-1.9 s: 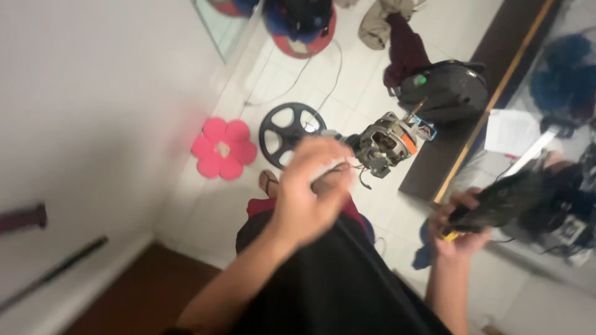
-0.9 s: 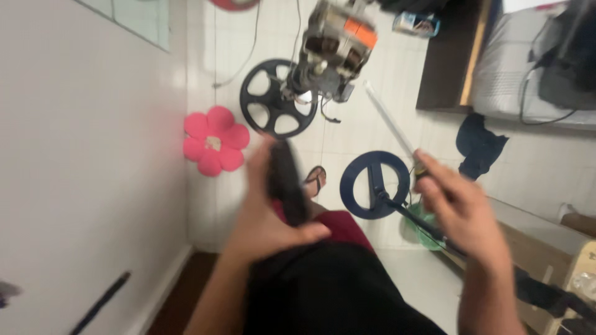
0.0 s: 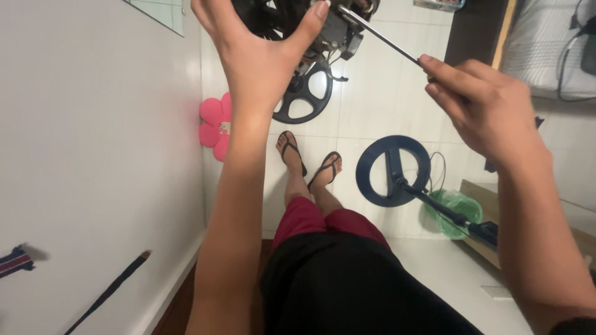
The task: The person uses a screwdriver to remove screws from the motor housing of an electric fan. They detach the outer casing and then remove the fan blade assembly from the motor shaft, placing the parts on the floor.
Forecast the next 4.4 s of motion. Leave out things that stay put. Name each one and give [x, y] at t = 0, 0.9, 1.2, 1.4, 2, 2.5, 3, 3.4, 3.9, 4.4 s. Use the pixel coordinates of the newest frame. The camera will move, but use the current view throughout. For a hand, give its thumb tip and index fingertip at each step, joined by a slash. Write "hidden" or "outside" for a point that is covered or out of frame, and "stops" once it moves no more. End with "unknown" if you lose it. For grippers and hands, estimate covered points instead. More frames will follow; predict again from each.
round black plastic motor cover: [272, 13] outside outside outside outside outside outside [274, 140] [363, 170] [413, 150]
yellow and black screwdriver: [415, 61] [411, 55] [410, 55] [411, 55] [430, 66] [414, 60] [443, 92] [425, 134] [421, 147] [481, 136]
left hand: [321, 14]/outside outside outside outside [327, 2]/outside [326, 4]/outside [315, 9]/outside [250, 141]/[280, 113] [325, 140]/[354, 137] [309, 60]/[293, 38]
right hand: [430, 90]/[425, 63] [430, 83]/[420, 54] [426, 84]/[417, 56] [424, 86]/[414, 58] [451, 97]/[440, 67] [433, 89]/[421, 60] [458, 125]/[452, 90] [386, 164]/[393, 157] [404, 160]/[399, 153] [457, 145]/[448, 141]

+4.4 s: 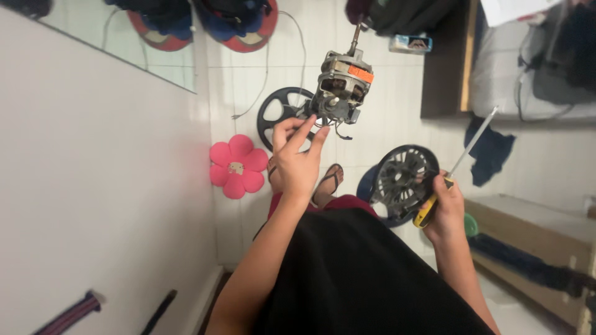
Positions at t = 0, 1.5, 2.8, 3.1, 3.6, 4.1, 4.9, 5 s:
round black plastic motor cover: [405, 183] [385, 179] [380, 183] [382, 182] [377, 179] [380, 183] [384, 186] [384, 187]
yellow and black screwdriver: [453, 170] [432, 179] [426, 185] [428, 184] [423, 181] [426, 185] [429, 190] [429, 190]
left hand: [325, 131]/[314, 118] [313, 109]/[311, 104] [321, 110]/[319, 104] [317, 105]/[317, 99] [318, 109]/[317, 99] [330, 118]/[320, 105] stops
right hand: [437, 178]/[430, 175] [415, 183]/[409, 179] [410, 190]/[405, 184] [411, 188]/[407, 183] [408, 186]/[402, 182] [410, 190]/[405, 185] [414, 195]/[409, 191] [414, 195]/[408, 191]

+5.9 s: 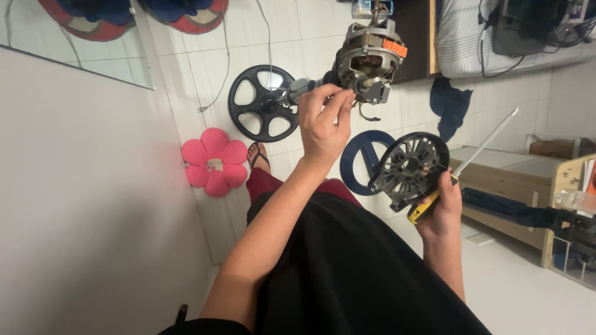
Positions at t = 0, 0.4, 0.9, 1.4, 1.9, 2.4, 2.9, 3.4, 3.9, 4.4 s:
round black plastic motor cover: [412, 168] [414, 169] [413, 166] [406, 162] [405, 166] [410, 169] [413, 168] [411, 163] [424, 163] [426, 181]
yellow and black screwdriver: [462, 167] [464, 168] [462, 165] [453, 161] [450, 165] [456, 170] [458, 168] [458, 165] [466, 171] [468, 195]
left hand: [351, 97]/[348, 91] [313, 96]/[312, 91] [310, 104]/[306, 94] [313, 110]/[313, 110] [335, 109]/[339, 108] [336, 95]/[341, 99] [334, 95]/[340, 100] [333, 122]/[339, 124] [325, 141]/[325, 145] [316, 156]/[316, 154]
right hand: [447, 174]/[438, 168] [450, 174]/[438, 169] [447, 172]/[438, 166] [439, 166]/[427, 161] [437, 171]/[425, 165] [443, 175]/[429, 170] [445, 173]/[430, 168] [445, 169]/[433, 164] [456, 172]/[441, 166] [457, 194]/[448, 192]

